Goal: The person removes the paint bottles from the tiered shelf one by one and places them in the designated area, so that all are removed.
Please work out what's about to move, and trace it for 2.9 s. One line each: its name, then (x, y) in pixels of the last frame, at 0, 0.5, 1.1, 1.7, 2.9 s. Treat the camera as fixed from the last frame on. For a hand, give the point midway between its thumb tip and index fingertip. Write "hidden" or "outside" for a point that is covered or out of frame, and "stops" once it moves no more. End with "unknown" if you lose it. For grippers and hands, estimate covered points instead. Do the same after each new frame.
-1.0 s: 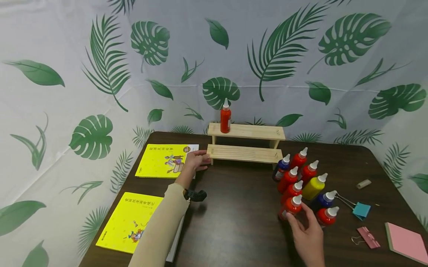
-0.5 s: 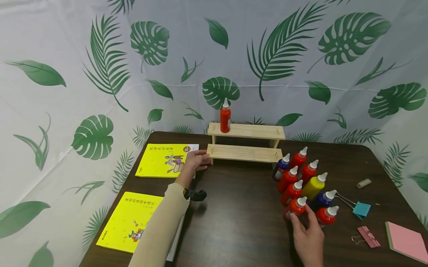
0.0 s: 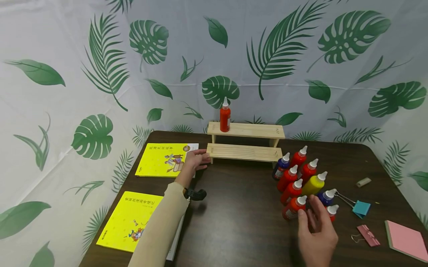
red-orange paint bottle with white cap: (225, 117) (225, 117) (225, 117) (225, 118) (266, 192)
right hand: (308, 201) (264, 170) (231, 121) (227, 116) (268, 192)

